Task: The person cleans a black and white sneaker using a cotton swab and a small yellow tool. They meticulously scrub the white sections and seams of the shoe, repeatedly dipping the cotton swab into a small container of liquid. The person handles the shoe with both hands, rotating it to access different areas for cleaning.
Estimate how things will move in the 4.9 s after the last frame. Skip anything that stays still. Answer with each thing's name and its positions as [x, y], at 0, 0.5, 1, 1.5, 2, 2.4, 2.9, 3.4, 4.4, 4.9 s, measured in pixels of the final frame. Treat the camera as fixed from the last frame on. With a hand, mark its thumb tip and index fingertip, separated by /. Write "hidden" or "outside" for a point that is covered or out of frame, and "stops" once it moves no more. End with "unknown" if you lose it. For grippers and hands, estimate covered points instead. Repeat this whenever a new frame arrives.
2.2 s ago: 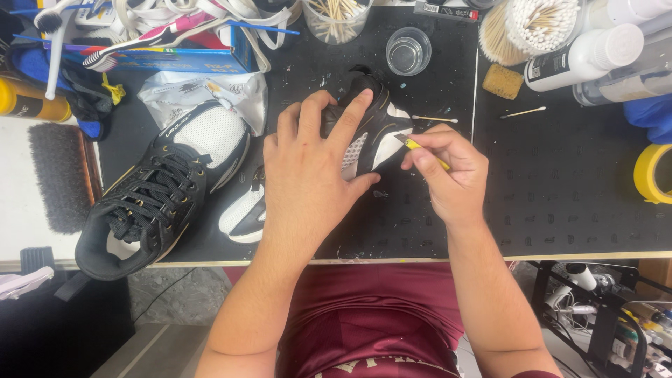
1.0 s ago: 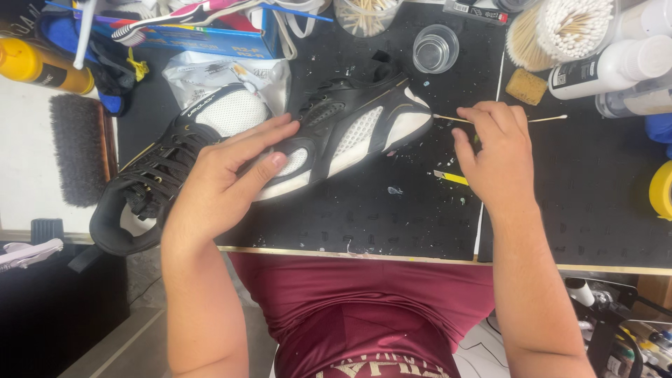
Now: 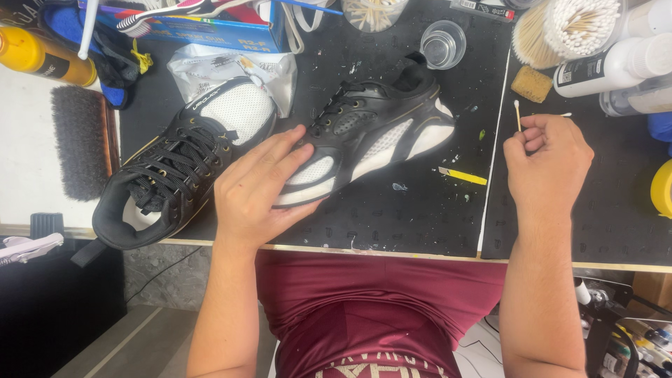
black and white sneaker: [368, 133] [368, 133] [354, 144] [343, 146] [345, 141] [348, 140] [347, 139] [346, 142] [352, 140] [352, 138]
wooden cotton swab: [519, 119] [515, 121] [512, 84] [486, 25] hidden hidden hidden hidden hidden hidden
left hand: [318, 188]/[305, 147] [320, 187]/[307, 144] [315, 200]/[296, 144] [297, 206]/[248, 169] [298, 204]/[250, 172] [313, 211]/[255, 174] [315, 211]/[261, 174] [316, 207]/[264, 176] [316, 204]/[264, 171] [319, 203]/[266, 165]
right hand: [520, 141]/[525, 130] [519, 144]/[520, 132] [514, 108]/[516, 102] [498, 54]/[498, 51] [457, 1]/outside [585, 30]/[601, 13] [583, 20]/[591, 6] [584, 26]/[586, 15] [671, 8]/outside [669, 18]/[666, 3]

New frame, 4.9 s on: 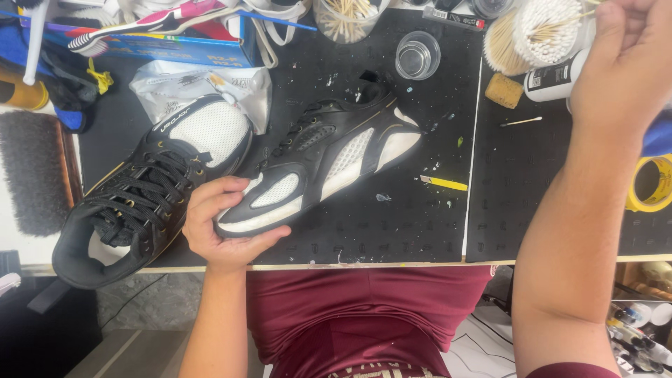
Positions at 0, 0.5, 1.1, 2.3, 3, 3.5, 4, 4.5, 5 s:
black and white sneaker: [326, 158] [326, 158] [324, 159] [338, 146] [328, 156] [301, 164] [295, 168] stops
wooden cotton swab: [572, 19] [479, 56] [428, 66] [405, 176] [365, 189] [348, 199] [342, 212] [335, 212] [334, 217]
left hand: [295, 226]/[235, 192] [295, 228]/[237, 198] [295, 229]/[238, 194] [325, 217]/[274, 131] [314, 226]/[303, 122] [312, 208]/[258, 133] [290, 187]/[253, 126] stops
right hand: [615, 31]/[611, 17] [520, 65]/[524, 64] [441, 69]/[458, 69] [415, 184]/[410, 175] [362, 192]/[361, 182] [343, 202]/[340, 190] [335, 212]/[334, 201] [327, 213]/[326, 203] [325, 215]/[326, 207]

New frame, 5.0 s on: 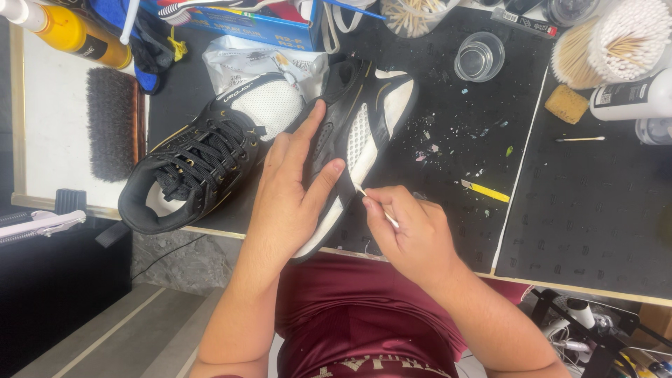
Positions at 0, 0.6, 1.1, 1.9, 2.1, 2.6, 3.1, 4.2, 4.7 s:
black and white sneaker: [348, 150] [345, 148] [345, 149] [344, 150] [355, 153] [377, 163] [382, 161] stops
wooden cotton swab: [377, 205] [374, 208] [371, 201] [370, 208] [388, 192] [438, 180] [435, 184] [426, 175] [436, 177]
left hand: [340, 167]/[318, 103] [337, 166]/[315, 101] [339, 166]/[316, 101] [337, 170]/[314, 105] [347, 166]/[311, 103] [384, 182]/[320, 117] [392, 173]/[370, 112] [388, 159]/[384, 133] [385, 158]/[383, 138]
right hand: [368, 202]/[371, 193] [365, 205]/[369, 198] [362, 200]/[366, 193] [360, 203]/[365, 197] [379, 188]/[382, 182] [436, 186]/[433, 172] [432, 193]/[427, 176] [423, 185]/[422, 174] [432, 179]/[431, 169]

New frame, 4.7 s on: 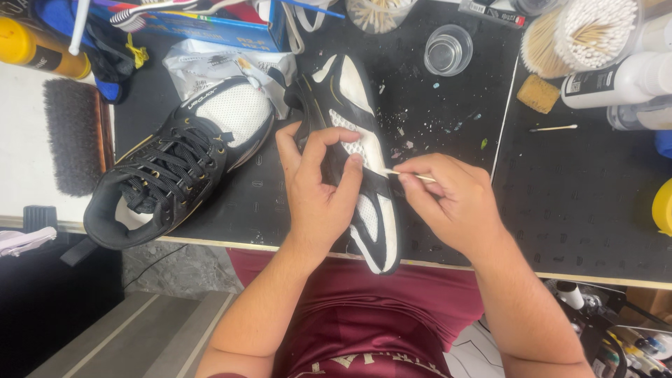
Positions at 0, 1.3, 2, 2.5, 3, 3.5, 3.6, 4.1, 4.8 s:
wooden cotton swab: [408, 175] [453, 63] [432, 193] [420, 193] [419, 187] [418, 188] [416, 185] stops
left hand: [355, 160]/[350, 141] [364, 162]/[364, 146] [369, 148]/[362, 133] stops
right hand: [405, 177]/[402, 167] [456, 63]/[456, 66] [427, 198]/[428, 187] [414, 201]/[418, 192] [415, 198]/[421, 188] [413, 195]/[416, 184] [412, 195]/[414, 182] [413, 193]/[410, 182] [414, 190]/[412, 180]

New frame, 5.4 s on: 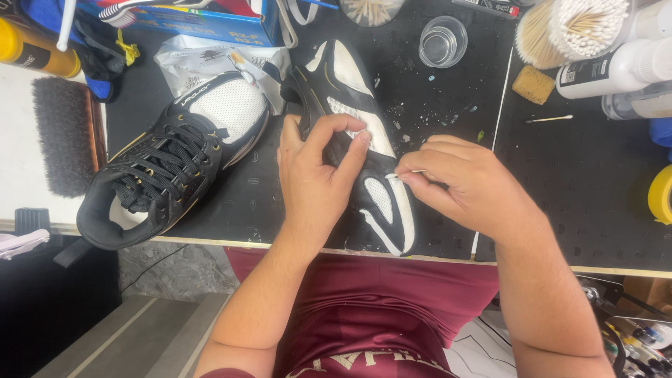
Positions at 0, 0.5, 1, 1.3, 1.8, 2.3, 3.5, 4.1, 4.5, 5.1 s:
black and white sneaker: [357, 145] [359, 146] [360, 154] [364, 154] [365, 160] [371, 161] [377, 161] stops
small yellow utility knife: hidden [460, 175] [457, 177] [471, 182] [466, 154] [439, 159] hidden hidden hidden [441, 151]
wooden cotton swab: [406, 173] [480, 133] [470, 140] [470, 140] hidden hidden hidden hidden hidden hidden
left hand: [367, 138]/[356, 128] [355, 164]/[353, 121] [340, 200]/[396, 127] [381, 193]/[380, 112] [409, 176]/[384, 110] [416, 170]/[398, 123] [420, 172]/[398, 130] stops
right hand: [409, 181]/[406, 171] [467, 132]/[470, 132] [447, 183]/[451, 162] [463, 179]/[471, 165] [446, 149]/[454, 142] [429, 153]/[437, 145] [430, 155]/[437, 149] [430, 155]/[436, 149] [429, 159]/[434, 151] [434, 155]/[440, 143]

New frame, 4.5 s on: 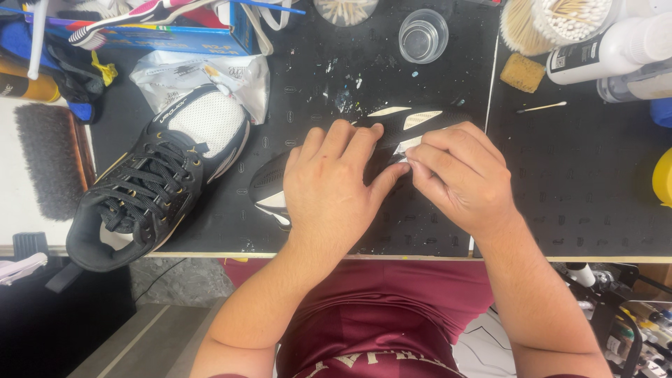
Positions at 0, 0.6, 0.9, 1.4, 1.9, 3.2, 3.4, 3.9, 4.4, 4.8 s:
small yellow utility knife: hidden [424, 147] [420, 152] [417, 153] [418, 154] [433, 162] [417, 154] [430, 161] hidden hidden

